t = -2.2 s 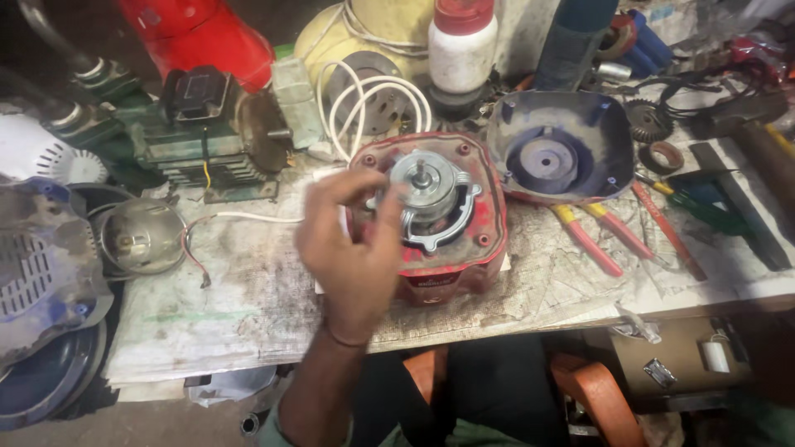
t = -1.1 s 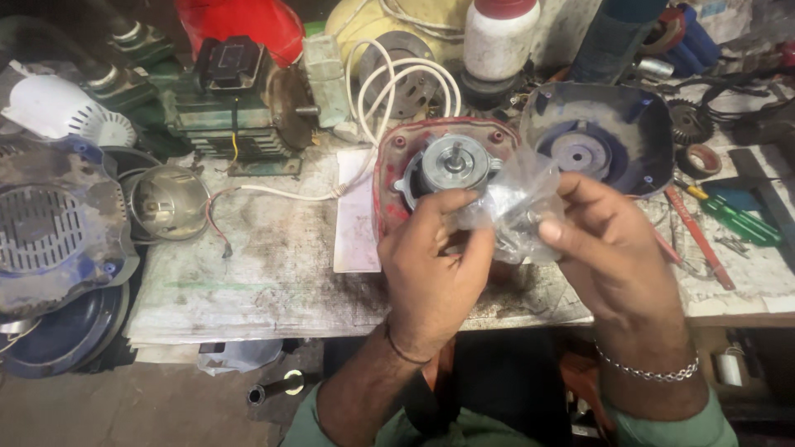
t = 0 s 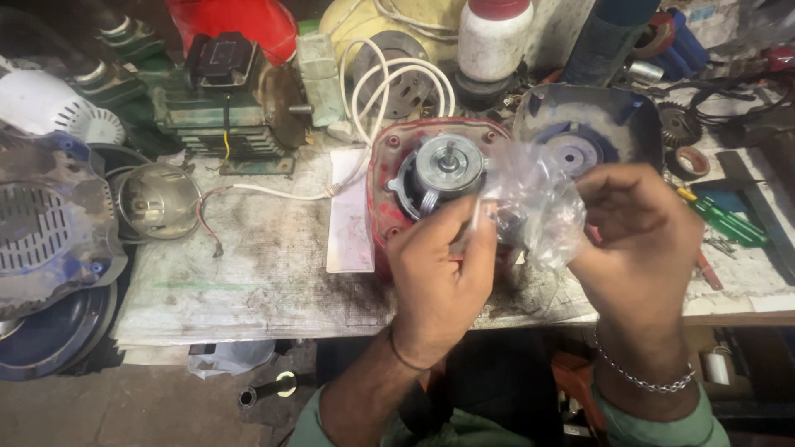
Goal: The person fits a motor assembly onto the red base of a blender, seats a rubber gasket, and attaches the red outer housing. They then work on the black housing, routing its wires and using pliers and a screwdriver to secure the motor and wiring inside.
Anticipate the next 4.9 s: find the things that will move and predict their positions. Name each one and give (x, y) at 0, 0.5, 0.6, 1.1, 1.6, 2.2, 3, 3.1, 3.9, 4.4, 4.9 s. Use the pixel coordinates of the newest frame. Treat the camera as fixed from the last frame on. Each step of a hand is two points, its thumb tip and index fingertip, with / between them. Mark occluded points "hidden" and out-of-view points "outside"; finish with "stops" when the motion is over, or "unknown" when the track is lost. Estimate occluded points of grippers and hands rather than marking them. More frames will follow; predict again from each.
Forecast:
clear plastic bag: (534, 204) (507, 230) (501, 232) (507, 227) (239, 188) (277, 216) (277, 216) (277, 216) (277, 216) (255, 210) (157, 266)
black rubber gasket ring: hidden hidden hidden hidden (706, 113) (569, 215) (544, 240) (557, 235) (538, 275) (581, 185) (461, 145)
left hand: (489, 200)/(487, 195) (461, 216)/(460, 205) (452, 222)/(451, 210) (476, 232)/(484, 218) (229, 214)/(225, 204) (540, 275)/(514, 200) (542, 277)/(536, 257) (532, 268)/(525, 248) (502, 265)/(486, 250) (280, 220)/(274, 215) (141, 277)/(146, 280)
right hand: (545, 220)/(572, 185) (547, 216)/(550, 180) (546, 210)/(553, 175) (539, 184)/(542, 156) (695, 126)/(727, 101) (578, 228)/(577, 197) (566, 250)/(549, 212) (571, 250)/(555, 215) (554, 292)/(549, 227) (558, 229)/(592, 143) (457, 184)/(458, 114)

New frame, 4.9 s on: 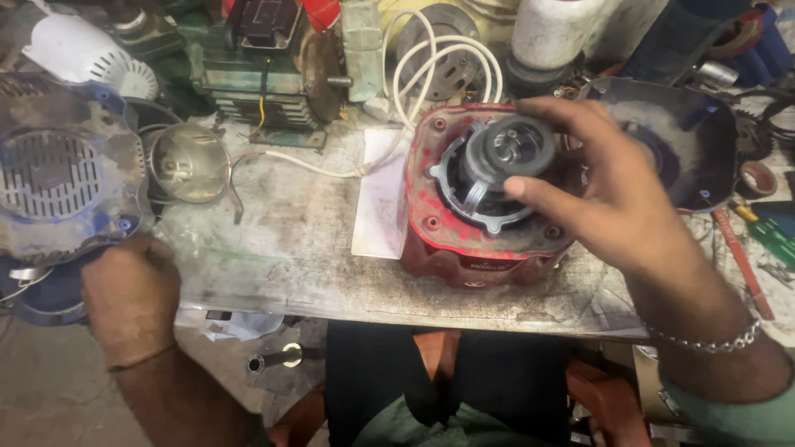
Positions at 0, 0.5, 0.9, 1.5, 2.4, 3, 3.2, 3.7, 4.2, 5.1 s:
clear plastic bag: (178, 238) (160, 226) (163, 239) (156, 262) (130, 266) stops
black rubber gasket ring: (518, 147) (499, 152) (498, 153) (499, 153) (499, 153) (499, 153) (499, 153) (499, 153) hidden hidden
red blender top housing with blue interior: (665, 139) (665, 139) (665, 139) (651, 141) (749, 107) (693, 109) (716, 167) (697, 183) (539, 134) (516, 148)
left hand: (161, 248)/(166, 251) (183, 247)/(165, 237) (184, 263)/(153, 249) (163, 270)/(166, 275) (607, 274)/(544, 98) (595, 275)/(520, 66) (604, 275)/(542, 113) (589, 284)/(548, 169) (425, 99)/(443, 85) (435, 104)/(431, 90)
right hand: (515, 191)/(524, 113) (501, 187)/(504, 118) (497, 189)/(506, 116) (644, 228)/(663, 186) outside (754, 170)/(734, 136) (768, 162)/(737, 115) (775, 198)/(723, 121) (650, 254)/(684, 126) (590, 237)/(603, 154)

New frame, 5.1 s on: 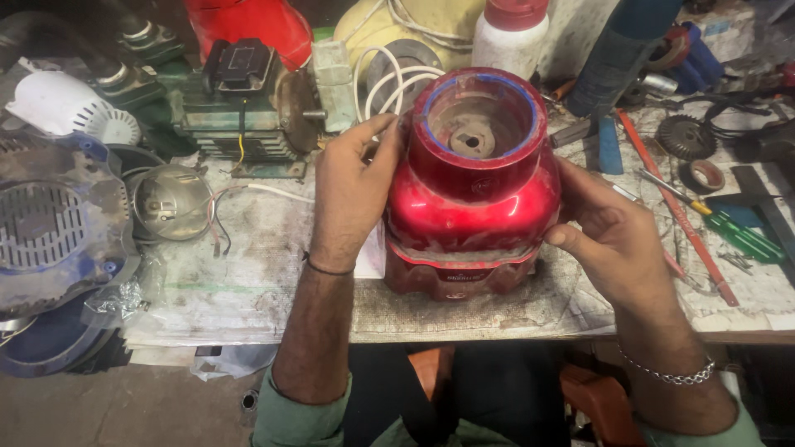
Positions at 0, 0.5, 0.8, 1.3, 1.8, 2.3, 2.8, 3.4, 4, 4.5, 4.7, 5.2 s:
left hand: (397, 126)/(394, 114) (398, 126)/(395, 114) (400, 126)/(396, 110) (398, 131)/(392, 109) (398, 124)/(391, 108) (395, 124)/(392, 110) (396, 136)/(389, 114) (432, 274)/(419, 113) (437, 279)/(425, 114) (441, 263)/(428, 114) (438, 262)/(427, 113) (427, 263)/(413, 126)
right hand: (547, 233)/(552, 159) (544, 237)/(551, 162) (539, 237)/(552, 164) (535, 247)/(548, 172) (540, 239)/(550, 169) (539, 239)/(549, 170) (539, 245)/(548, 180) (551, 253)/(533, 120) (540, 269)/(531, 136) (539, 264)/(532, 129) stops

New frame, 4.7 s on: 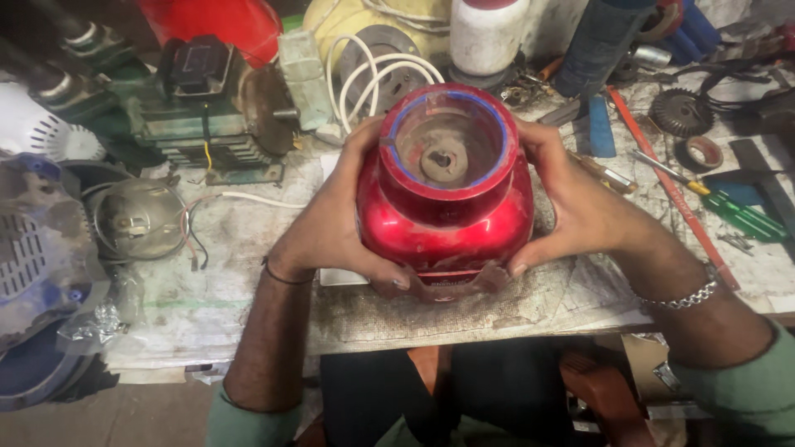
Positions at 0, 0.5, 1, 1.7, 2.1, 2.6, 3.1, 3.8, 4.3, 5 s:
red blender top housing with blue interior: (445, 175) (445, 181) (450, 191) (460, 198) (452, 196) (347, 172) (311, 169) (240, 194) (376, 252) (364, 275)
red blender base with motor: (445, 282) (443, 290) (451, 303) (446, 293) (440, 291) (425, 248) (400, 235) (399, 210) (492, 180) (439, 174)
left hand: (405, 286)/(387, 117) (397, 284)/(374, 131) (403, 301)/(375, 114) (508, 246)/(485, 79) (502, 243)/(481, 76) (351, 206)/(337, 66) (289, 211)/(276, 82) (201, 232)/(176, 103) (336, 229)/(354, 195) (335, 255)/(372, 221)
right hand: (518, 277)/(507, 124) (522, 281)/(508, 131) (549, 271)/(552, 126) (543, 252)/(519, 235) (561, 220)/(509, 221) (531, 215)/(503, 200) (486, 226)/(452, 200) (476, 207)/(455, 148) (486, 139)/(484, 81) (378, 229)/(392, 169)

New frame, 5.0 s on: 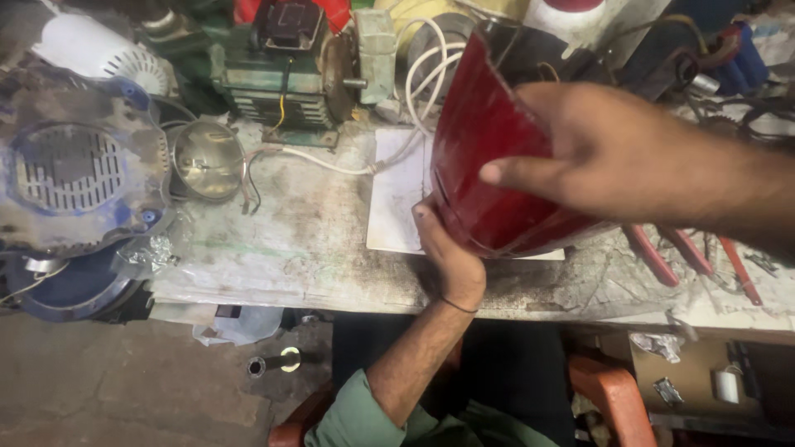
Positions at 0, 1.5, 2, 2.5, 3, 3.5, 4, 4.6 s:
red blender base with motor: (547, 143) (510, 172) (516, 161) (538, 140) (546, 142) (542, 146) (543, 157) (511, 162)
left hand: (418, 210)/(447, 189) (437, 338)/(423, 172) (453, 277)/(404, 203) (482, 229)/(473, 128) (489, 247)/(436, 25) (526, 243)/(487, 20) (494, 257)/(506, 38) (482, 251)/(505, 61)
right hand: (506, 174)/(509, 132) (390, 274)/(424, 242) (594, 87)/(611, 16) (612, 96)/(595, 45) (612, 98)/(597, 42) (616, 100)/(603, 44) (620, 105)/(614, 42) outside

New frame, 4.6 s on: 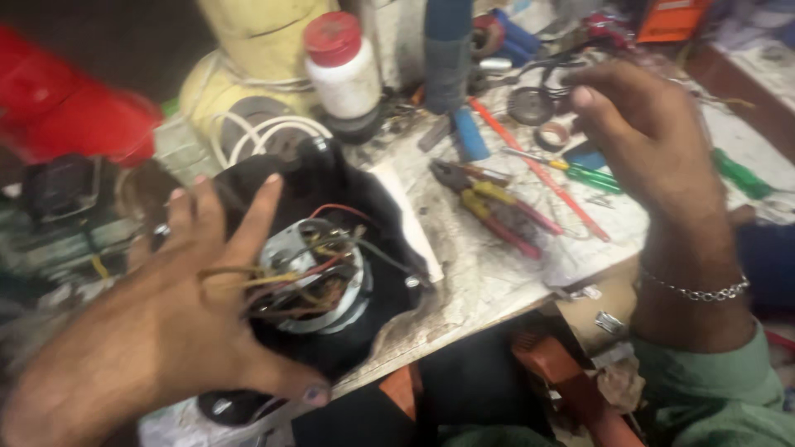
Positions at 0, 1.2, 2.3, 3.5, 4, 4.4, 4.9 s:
red blender base with motor: (311, 273) (285, 262) (310, 269) (306, 274) (310, 273) (306, 274) (301, 277)
left hand: (305, 391)/(257, 185) (307, 392)/(244, 183) (316, 392)/(237, 190) (306, 394)/(251, 209) (308, 392)/(250, 209) (307, 399)/(247, 216) (303, 394)/(263, 190)
right hand: (577, 102)/(568, 81) (546, 178)/(546, 171) (309, 205)/(311, 202) (309, 208)/(310, 206) (311, 191)/(304, 190) (308, 208)/(315, 202) (264, 206)/(292, 201)

